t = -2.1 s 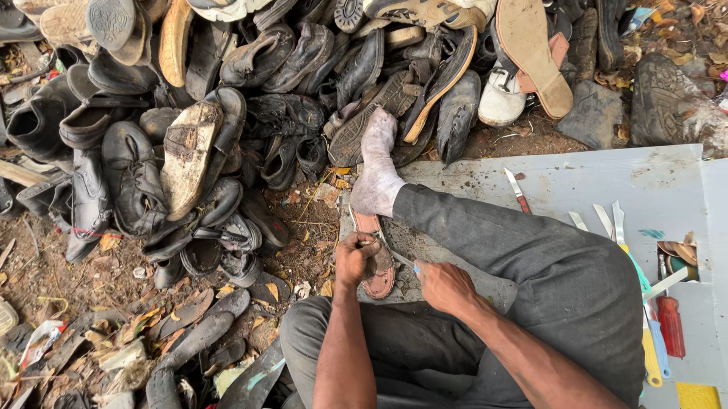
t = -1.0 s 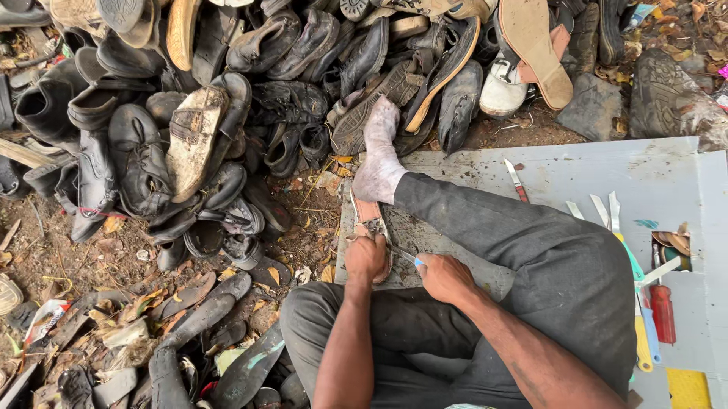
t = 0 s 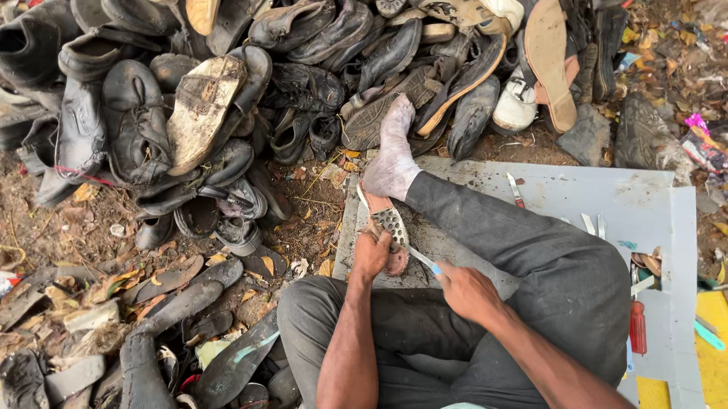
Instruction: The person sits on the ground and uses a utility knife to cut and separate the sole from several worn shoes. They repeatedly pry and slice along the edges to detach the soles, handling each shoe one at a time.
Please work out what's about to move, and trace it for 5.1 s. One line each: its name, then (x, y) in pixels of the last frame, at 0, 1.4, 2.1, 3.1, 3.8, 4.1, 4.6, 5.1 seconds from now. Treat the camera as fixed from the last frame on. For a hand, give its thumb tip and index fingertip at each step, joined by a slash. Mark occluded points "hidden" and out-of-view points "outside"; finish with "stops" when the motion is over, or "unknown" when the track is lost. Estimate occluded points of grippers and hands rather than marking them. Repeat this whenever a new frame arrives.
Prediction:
blue-handled knife: (428, 262) (432, 258) (443, 278) (440, 288) (422, 275) (418, 264) (412, 252) (396, 255)
white perforated sandal sole: (387, 224) (398, 222) (400, 222) (407, 224) (414, 224) (415, 223) (398, 229) (392, 229)
brown front insole piece: (395, 260) (406, 258) (408, 260) (402, 246) (399, 235) (399, 234) (386, 264) (383, 262)
left hand: (387, 232)/(383, 251) (398, 234)/(388, 250) (397, 237)/(394, 250) (391, 231)/(398, 235) (390, 226)/(392, 231) (390, 230)/(388, 238) (376, 237)/(365, 232) (362, 234)/(358, 246)
right hand: (439, 274)/(437, 264) (439, 264)/(439, 253) (450, 290)/(450, 277) (444, 298)/(445, 284) (419, 288)/(423, 281) (414, 279)/(419, 274) (413, 260)/(414, 247) (407, 265)/(400, 255)

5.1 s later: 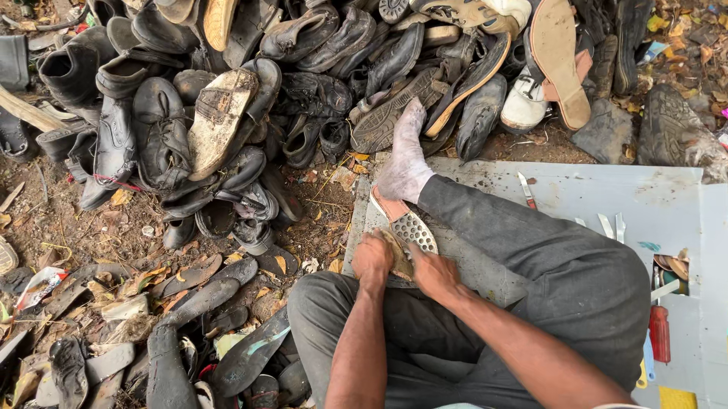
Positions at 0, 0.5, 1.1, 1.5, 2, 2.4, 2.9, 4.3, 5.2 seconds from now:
blue-handled knife: (409, 250) (414, 254) (420, 258) (414, 276) (416, 257) (399, 262) (460, 247) (485, 254) (460, 244)
brown front insole piece: (397, 258) (396, 268) (400, 271) (392, 281) (395, 280) (400, 294) (412, 329) hidden hidden
salmon heel insole piece: (391, 207) (391, 207) (391, 207) (391, 207) (391, 207) (391, 207) (391, 207) (425, 260) (418, 270)
left hand: (377, 230)/(373, 243) (372, 237)/(368, 250) (373, 248)/(368, 257) (374, 253)/(366, 263) (396, 285)/(383, 297) (407, 308)/(397, 312) (396, 338)/(390, 337) (414, 215)/(379, 194) (408, 238)/(409, 214)
right hand: (420, 260)/(414, 251) (423, 259)/(416, 243) (434, 269)/(424, 257) (433, 278)/(423, 266) (427, 265)/(417, 253) (421, 267)/(404, 256) (476, 263)/(469, 246) (496, 267)/(494, 249) (472, 254)/(470, 241)

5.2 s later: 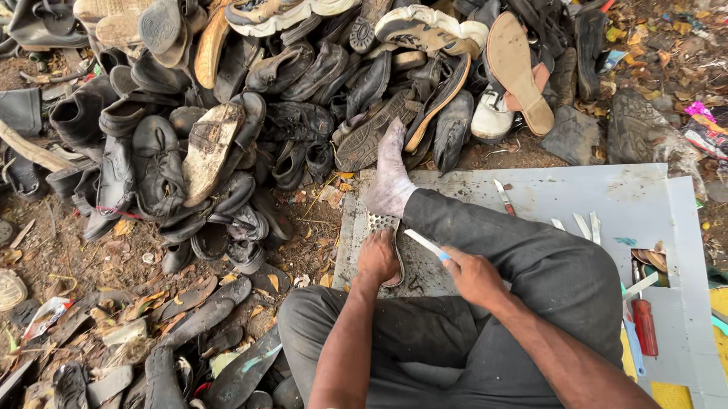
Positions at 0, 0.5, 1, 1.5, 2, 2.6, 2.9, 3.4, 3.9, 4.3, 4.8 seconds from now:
blue-handled knife: (435, 250) (413, 250) (420, 259) (418, 247) (407, 255) (416, 253) (419, 260) (423, 264) (420, 259) (424, 273) (437, 281)
salmon heel insole piece: (391, 276) (390, 267) (390, 263) stops
left hand: (389, 249)/(389, 226) (387, 251)/(385, 243) (386, 252)/(387, 244) (385, 235)/(368, 248) (383, 250)/(391, 266) (386, 248)/(394, 256) (384, 246)/(393, 252) (381, 242)/(380, 256) (378, 243)/(375, 256) (373, 244)/(374, 256) (404, 255)/(383, 252)
right hand: (445, 258)/(444, 246) (423, 255)/(422, 247) (429, 268)/(426, 256) (426, 255)/(426, 246) (412, 259)/(409, 247) (424, 260)/(422, 247) (428, 268)/(424, 254) (432, 274)/(427, 260) (428, 269)/(424, 258) (435, 281)/(431, 268) (443, 286)/(441, 278)

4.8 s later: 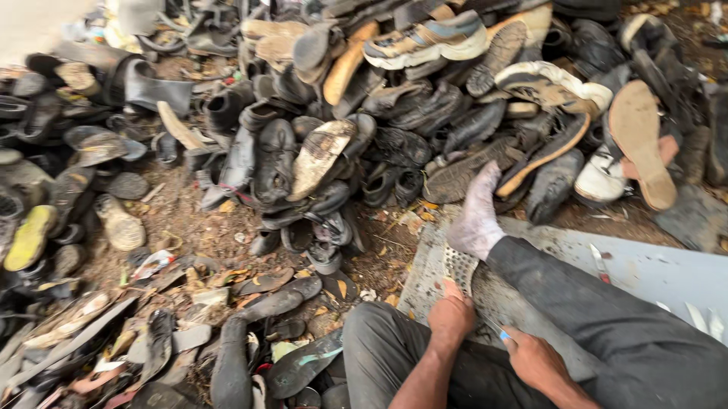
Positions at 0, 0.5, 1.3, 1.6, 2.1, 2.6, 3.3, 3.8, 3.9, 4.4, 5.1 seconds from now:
blue-handled knife: (500, 333) (500, 323) (527, 317) (521, 314) (536, 315) (532, 316) (528, 317) (518, 310) (520, 329) (512, 350) (481, 305)
white perforated sandal sole: (460, 272) (467, 269) (488, 276) (491, 278) (494, 274) (497, 276) (496, 277) (493, 272) (494, 275) (484, 280) (464, 276)
salmon heel insole piece: (457, 295) (463, 294) (491, 301) (494, 302) (494, 293) (497, 296) (491, 295) (490, 291) (489, 291) (479, 303) (464, 313)
left hand: (470, 296)/(447, 287) (477, 296)/(472, 307) (496, 297)/(500, 310) (502, 300)/(503, 316) (502, 296)/(504, 313) (504, 295)/(505, 313) (503, 294)/(499, 310) (497, 295)/(495, 305) (496, 295)/(490, 304) (490, 305)/(485, 316) (455, 292)/(446, 304)
right hand: (506, 339)/(505, 330) (506, 329)/(505, 319) (532, 328)/(533, 315) (528, 325)/(530, 314) (542, 331)/(547, 317) (536, 327)/(541, 313) (531, 326)/(533, 312) (522, 324)/(525, 313) (521, 340)/(524, 330) (514, 356)/(518, 350) (487, 309)/(477, 296)

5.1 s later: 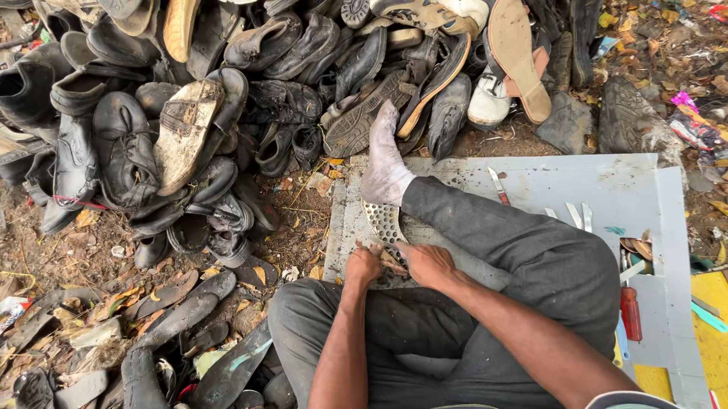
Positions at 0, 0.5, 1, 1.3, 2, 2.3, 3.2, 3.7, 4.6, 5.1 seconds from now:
blue-handled knife: (402, 252) (423, 250) (426, 263) (396, 277) (443, 249) (446, 243) (412, 238) (419, 230) (428, 245) (432, 244)
white perforated sandal sole: (384, 223) (389, 231) (390, 232) (396, 236) (396, 236) (388, 222) hidden hidden hidden hidden
salmon heel insole piece: (389, 260) (392, 266) (394, 287) (394, 298) (292, 277) hidden hidden hidden hidden hidden
dirty cream shoe sole: (188, 135) (188, 135) (188, 135) (188, 135) (188, 135) (188, 135) (186, 103) (288, 154) (376, 223) (372, 216)
left hand: (377, 243)/(371, 256) (384, 263)/(379, 270) (399, 304)/(389, 314) (408, 322)/(398, 330) (360, 271)/(349, 263) (413, 252)/(382, 240) (208, 112)/(182, 93) (298, 187)/(310, 169) (386, 256)/(381, 230) (378, 241)/(371, 223)
right hand: (407, 254)/(396, 244) (431, 265)/(423, 250) (434, 267)/(421, 252) (414, 284)/(399, 275) (455, 257)/(450, 241) (455, 251)/(451, 236) (424, 248)/(419, 235) (429, 239)/(427, 225) (439, 257)/(435, 240) (440, 255)/(439, 246)

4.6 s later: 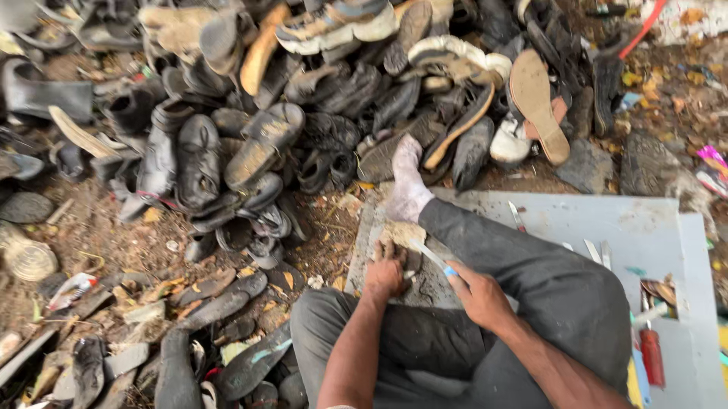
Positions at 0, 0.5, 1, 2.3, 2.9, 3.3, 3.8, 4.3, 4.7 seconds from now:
blue-handled knife: (441, 265) (448, 266) (413, 251) (392, 246) (396, 265) (393, 284) (420, 288) (439, 269) (439, 269)
dirty cream shoe sole: (398, 244) (395, 237) (391, 237) (387, 228) (387, 227) (389, 229) (398, 233) (415, 229) (420, 230)
left hand: (405, 276)/(403, 251) (399, 262)/(394, 244) (396, 257)/(390, 254) (388, 244)/(382, 247) (384, 238)/(381, 243) (378, 237)/(375, 238) (410, 262)/(404, 255) (425, 252)/(419, 248) (431, 247)/(428, 247)
right hand: (451, 276)/(449, 261) (455, 278)/(456, 269) (423, 261)/(425, 252) (401, 263)/(403, 258) (396, 266)/(399, 267) (395, 284)/(397, 286) (423, 291)/(425, 298) (440, 279)/(437, 279) (440, 274)/(442, 275)

